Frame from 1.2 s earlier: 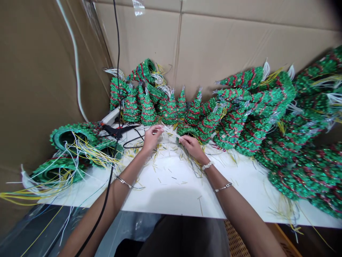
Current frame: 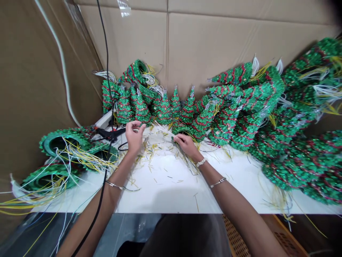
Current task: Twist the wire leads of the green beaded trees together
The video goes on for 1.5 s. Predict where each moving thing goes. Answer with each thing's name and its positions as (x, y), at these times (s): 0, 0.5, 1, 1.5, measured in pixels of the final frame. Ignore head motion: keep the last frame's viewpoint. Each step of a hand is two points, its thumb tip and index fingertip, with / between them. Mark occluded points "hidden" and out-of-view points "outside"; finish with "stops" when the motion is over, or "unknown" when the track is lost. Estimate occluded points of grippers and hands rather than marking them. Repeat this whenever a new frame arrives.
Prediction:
left hand: (146, 124)/(142, 124) (154, 127)/(153, 130) (152, 125)/(151, 124) (142, 121)/(142, 125)

